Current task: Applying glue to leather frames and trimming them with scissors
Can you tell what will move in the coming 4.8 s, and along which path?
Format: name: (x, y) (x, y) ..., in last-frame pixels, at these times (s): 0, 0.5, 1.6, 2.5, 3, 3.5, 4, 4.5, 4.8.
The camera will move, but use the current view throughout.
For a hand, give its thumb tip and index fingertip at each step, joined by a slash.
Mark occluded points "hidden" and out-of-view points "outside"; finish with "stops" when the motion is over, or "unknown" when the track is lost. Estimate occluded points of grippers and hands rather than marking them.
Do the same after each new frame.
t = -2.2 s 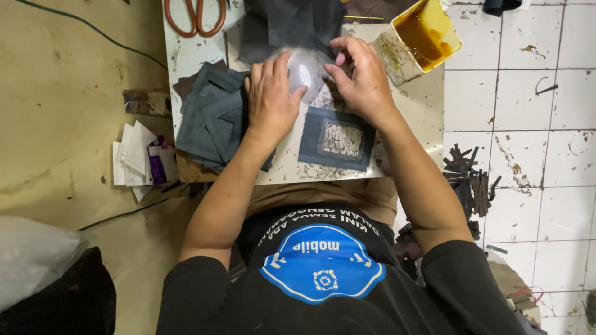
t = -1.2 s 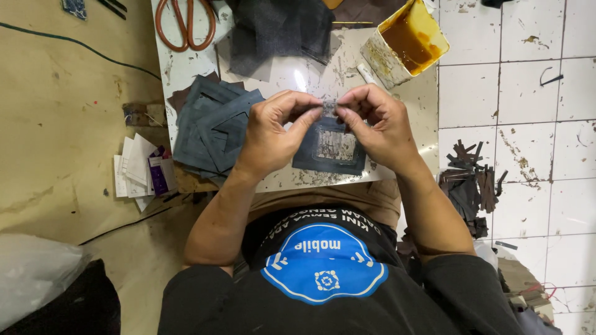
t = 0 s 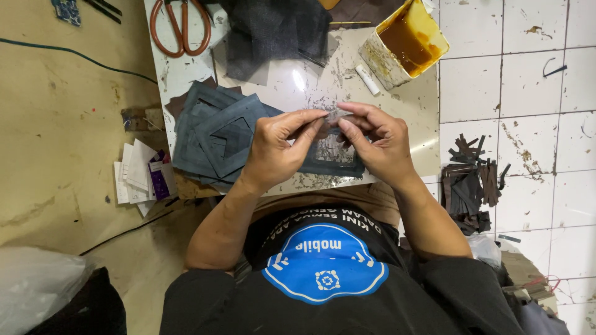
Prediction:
translucent plastic window sheet: (333, 123) (342, 148) (337, 148) (337, 147) (337, 147) (336, 146) (338, 147) (341, 147) (335, 146)
left hand: (318, 120)/(327, 113) (328, 159)/(332, 150) (317, 146)/(308, 153) (317, 148)/(308, 153) (318, 146)/(307, 153) (318, 147)/(306, 154) (344, 163)/(350, 132) (348, 188)/(333, 137) (326, 184)/(309, 138)
right hand: (342, 121)/(339, 106) (364, 143)/(365, 140) (366, 150)/(369, 160) (364, 149)/(369, 159) (363, 150)/(369, 160) (366, 150)/(357, 137) (349, 153)/(348, 132) (350, 155)/(357, 127) (350, 155)/(358, 129)

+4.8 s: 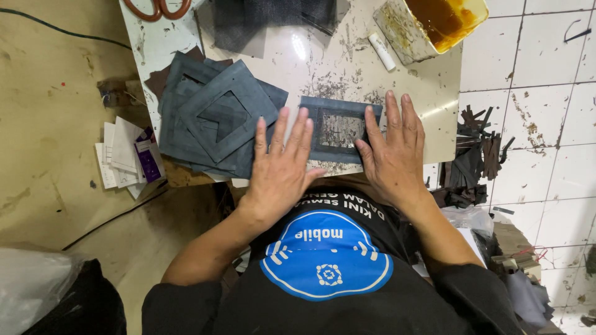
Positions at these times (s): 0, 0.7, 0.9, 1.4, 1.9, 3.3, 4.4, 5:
scissors with red-brown handles: (156, 8) (156, 8) (156, 8) (156, 8) (156, 8) outside (408, 203) (395, 196)
left hand: (329, 172)/(312, 121) (310, 158)/(305, 144) (305, 157)/(300, 162) (323, 130)/(309, 100) (323, 129)/(312, 106) (374, 122)/(362, 97) (373, 142)/(373, 121) (374, 142)/(375, 121)
right hand: (357, 140)/(367, 110) (294, 118)/(306, 60) (272, 117)/(285, 58) (348, 103)/(326, 55) (368, 94)/(355, 75) outside (428, 214)/(394, 210) (394, 202)/(384, 197)

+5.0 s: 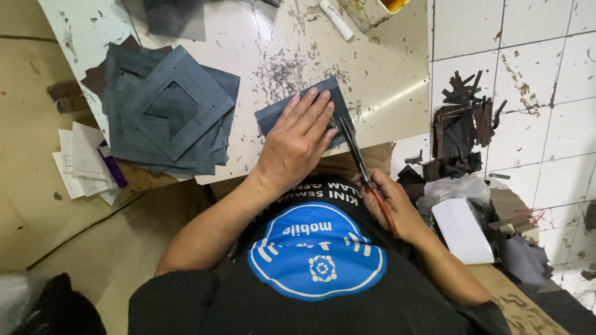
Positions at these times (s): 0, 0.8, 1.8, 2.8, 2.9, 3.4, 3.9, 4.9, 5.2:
dark blue-grey leather frame: (304, 119) (304, 119) (303, 117) (305, 118) (306, 119) (302, 120) (304, 122) (297, 131) (308, 124)
scissors with red-brown handles: (368, 181) (367, 176) (366, 161) (363, 157) (373, 153) (355, 97) (369, 73) stops
left hand: (339, 128)/(335, 106) (339, 128)/(335, 105) (338, 131)/(334, 105) (338, 133)/(334, 107) (337, 133)/(335, 107) (338, 141)/(340, 115) (330, 133)/(329, 110) (267, 141)/(261, 122) (223, 133)/(214, 117)
right hand: (365, 188)/(357, 183) (364, 183)/(353, 176) (360, 168)/(357, 166) (353, 161)/(355, 157) (363, 163)/(364, 155) (353, 118)/(363, 91) (370, 91)/(367, 60) (294, 118)/(288, 79) (237, 138)/(226, 76)

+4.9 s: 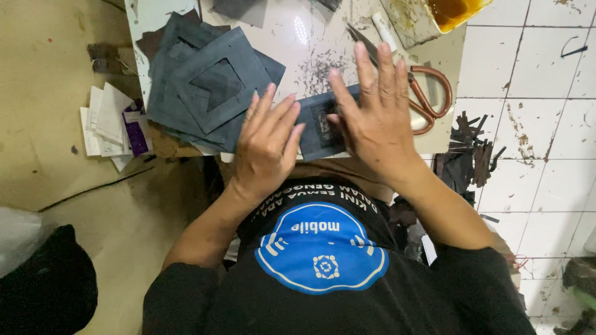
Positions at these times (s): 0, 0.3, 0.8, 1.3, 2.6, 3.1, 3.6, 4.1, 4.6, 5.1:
dark blue-grey leather frame: (326, 124) (338, 119) (338, 129) (328, 135) (445, 168) (413, 180) (454, 184) hidden hidden hidden
left hand: (300, 125)/(300, 106) (265, 107)/(260, 90) (315, 119)/(307, 92) (320, 118)/(304, 103) (443, 170)/(461, 152) (440, 171)/(457, 153) (430, 159)/(444, 145) (386, 130)/(396, 123) (366, 119)/(371, 112) (367, 115)/(371, 104)
right hand: (325, 112)/(333, 70) (272, 117)/(272, 58) (306, 84)/(304, 18) (313, 123)/(308, 57) (452, 176)/(454, 176) (418, 192)/(421, 196) (496, 160)/(506, 155) (401, 129)/(405, 121) (401, 117)/(405, 107) (393, 118)/(400, 107)

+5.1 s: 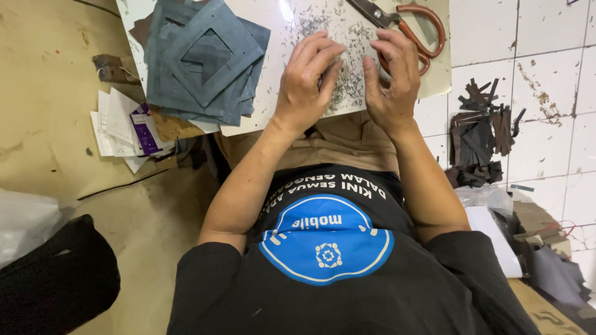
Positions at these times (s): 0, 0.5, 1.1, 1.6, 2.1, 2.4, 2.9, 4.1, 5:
translucent plastic window sheet: hidden hidden hidden hidden hidden hidden (312, 63) (266, 4) (315, 16)
left hand: (343, 62)/(344, 49) (338, 78)/(342, 64) (315, 111)/(305, 89) (313, 112)/(310, 94) (306, 118)/(306, 104) (303, 123)/(303, 111) (307, 65)/(296, 41) (261, 23)/outside (313, 25)/(316, 4)
right hand: (367, 56)/(372, 42) (352, 67)/(357, 54) (334, 72)/(339, 51) (329, 72)/(331, 49) (333, 66)/(336, 44) (334, 69)/(339, 51) (331, 67)/(327, 46) (277, 30)/(274, 1) (317, 25)/(313, 4)

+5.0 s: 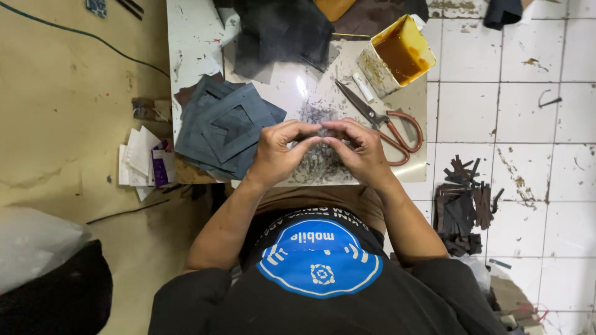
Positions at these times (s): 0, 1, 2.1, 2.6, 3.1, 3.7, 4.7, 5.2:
dark blue-grey leather frame: (236, 123) (236, 123) (250, 126) (258, 116) (306, 136) (311, 137) (320, 138) (318, 137)
white glue applicator stick: (363, 87) (363, 87) (317, 113) (340, 119) (428, 79) (405, 45) (421, 71) (317, 116)
translucent plastic window sheet: (322, 133) (292, 98) hidden hidden hidden hidden hidden hidden
left hand: (320, 138)/(324, 127) (283, 116)/(283, 97) (271, 135)/(244, 106) (265, 126)/(263, 116) (286, 128)/(276, 108) (292, 131)/(284, 118) (291, 122)/(287, 110) (289, 122)/(286, 116)
right hand: (323, 138)/(322, 124) (308, 118)/(303, 111) (317, 116)/(317, 104) (332, 118)/(337, 109) (432, 76)/(443, 64) (409, 42)/(404, 28) (427, 66)/(418, 46) (319, 113)/(318, 96)

